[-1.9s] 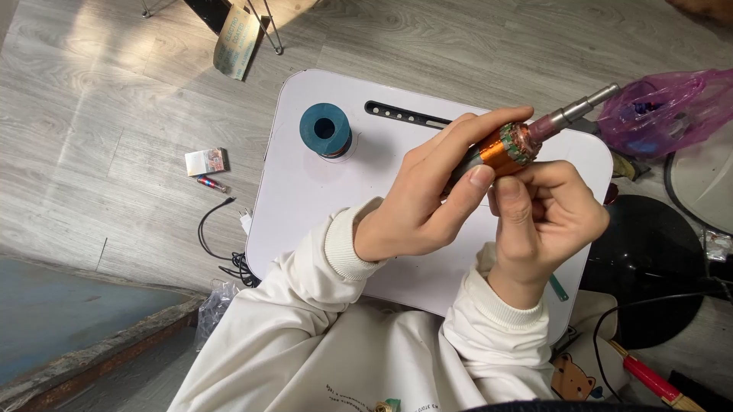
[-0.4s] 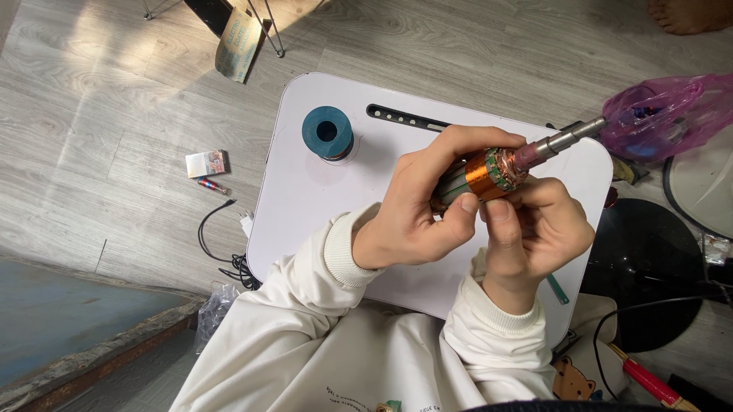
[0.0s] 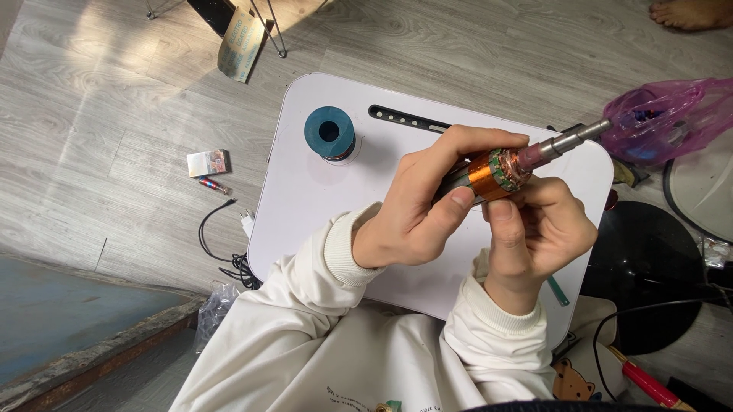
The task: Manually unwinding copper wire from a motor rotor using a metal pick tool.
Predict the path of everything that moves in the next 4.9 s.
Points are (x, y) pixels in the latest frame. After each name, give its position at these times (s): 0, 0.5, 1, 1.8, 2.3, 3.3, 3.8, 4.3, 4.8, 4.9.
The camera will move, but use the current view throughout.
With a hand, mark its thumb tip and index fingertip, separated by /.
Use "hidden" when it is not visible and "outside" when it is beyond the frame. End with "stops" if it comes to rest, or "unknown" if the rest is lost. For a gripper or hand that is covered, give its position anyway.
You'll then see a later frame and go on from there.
left hand: (468, 187)/(513, 142) (481, 201)/(513, 145) (494, 187)/(524, 137) (483, 183)/(517, 136) (490, 195)/(512, 141) (488, 190)/(528, 137) (492, 202)/(527, 147) (488, 204)/(526, 146) (488, 189)/(528, 146) (483, 187)/(530, 147)

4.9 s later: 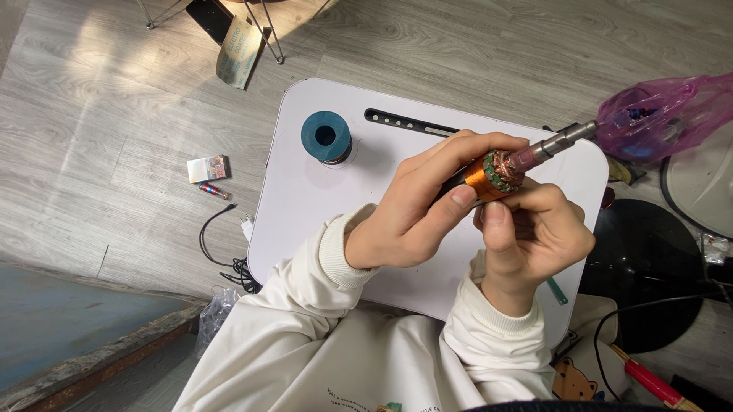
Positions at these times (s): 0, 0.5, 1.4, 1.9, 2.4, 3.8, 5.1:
left hand: (471, 185)/(516, 145) (467, 184)/(505, 139) (466, 194)/(499, 139) (473, 198)/(494, 146) (471, 195)/(508, 139) (463, 195)/(511, 148) (478, 196)/(503, 148)

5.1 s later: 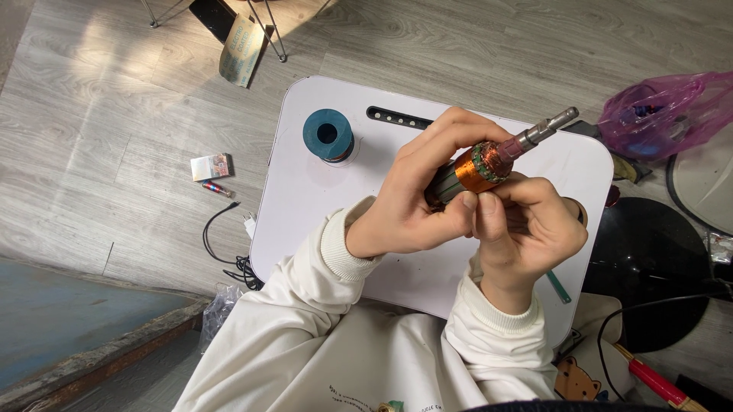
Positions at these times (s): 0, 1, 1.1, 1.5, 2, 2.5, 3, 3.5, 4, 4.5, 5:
motor rotor with copper windings and steel shaft: (481, 167) (491, 166) (490, 167) (486, 168) (492, 170) (493, 172) (484, 171) (490, 168) (503, 163) stops
left hand: (481, 191)/(506, 144) (477, 186)/(515, 135) (474, 191)/(516, 140) (486, 196)/(511, 142) (475, 186)/(521, 144) (475, 189)/(519, 135) (482, 195)/(511, 142) (488, 193)/(517, 136) (492, 184)/(524, 122) (486, 192)/(521, 131) (477, 181)/(522, 122)
right hand: (488, 190)/(489, 198) (492, 188)/(496, 199) (492, 189)/(495, 200) (493, 191)/(495, 195) (500, 191)/(498, 196) (498, 197)/(496, 198) (491, 195)/(494, 196) (499, 189)/(499, 198) (508, 186)/(505, 190) (511, 182)/(509, 198) (509, 188)/(505, 200)

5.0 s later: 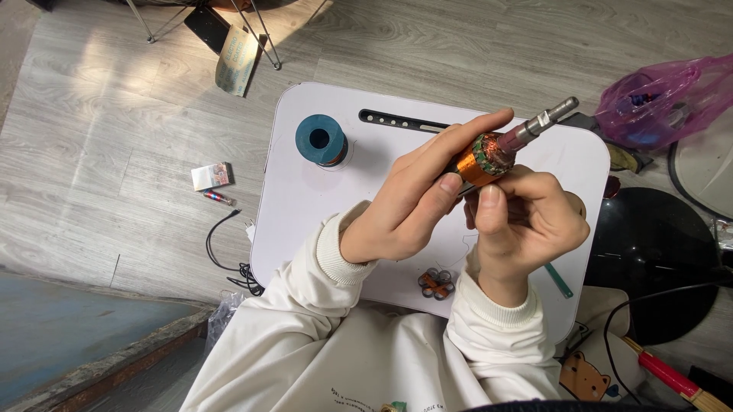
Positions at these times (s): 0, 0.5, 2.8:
motor rotor with copper windings and steel shaft: (482, 160) (476, 162) (481, 116)
left hand: (455, 176)/(500, 116) (456, 181)/(495, 125) (495, 134)/(499, 90)
right hand: (491, 182)/(490, 194) (494, 182)/(493, 197) (301, 289)/(298, 283)

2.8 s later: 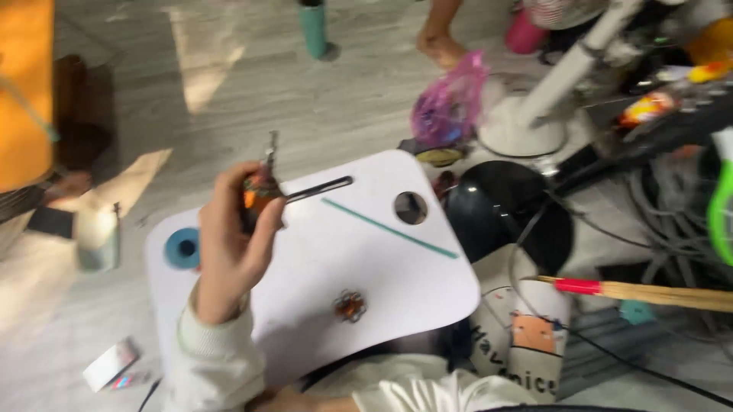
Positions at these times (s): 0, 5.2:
left hand: (278, 200)/(264, 171) (279, 195)/(288, 173)
right hand: (252, 411)/(248, 407) outside

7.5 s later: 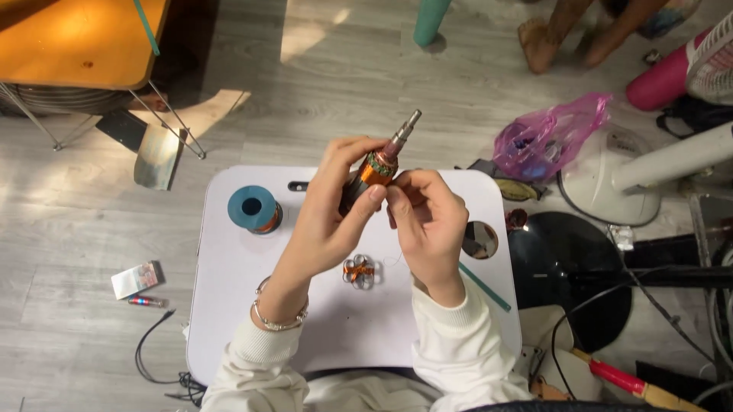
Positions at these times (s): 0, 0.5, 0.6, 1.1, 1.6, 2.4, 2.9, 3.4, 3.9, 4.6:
motor rotor with copper windings and steel shaft: (376, 171) (377, 170) (378, 169) (381, 181) (390, 193) (388, 205) (386, 203) (392, 196) (403, 193) (413, 208)
left hand: (380, 184)/(385, 138) (378, 182)/(387, 139) (377, 180)/(387, 139) (374, 195)/(387, 149) (372, 206)/(393, 160) (375, 222)/(394, 170) (359, 227)/(396, 174) (373, 225)/(395, 171) (370, 235)/(404, 165) (372, 257)/(409, 180)
right hand: (391, 182)/(390, 193) (391, 184)/(389, 190) (391, 184)/(389, 190) (411, 202)/(403, 212) (398, 210)/(403, 211) (395, 215)/(406, 218) (401, 216)/(408, 221) (404, 210)/(414, 219) (416, 211)/(428, 215) (422, 225)/(435, 227)

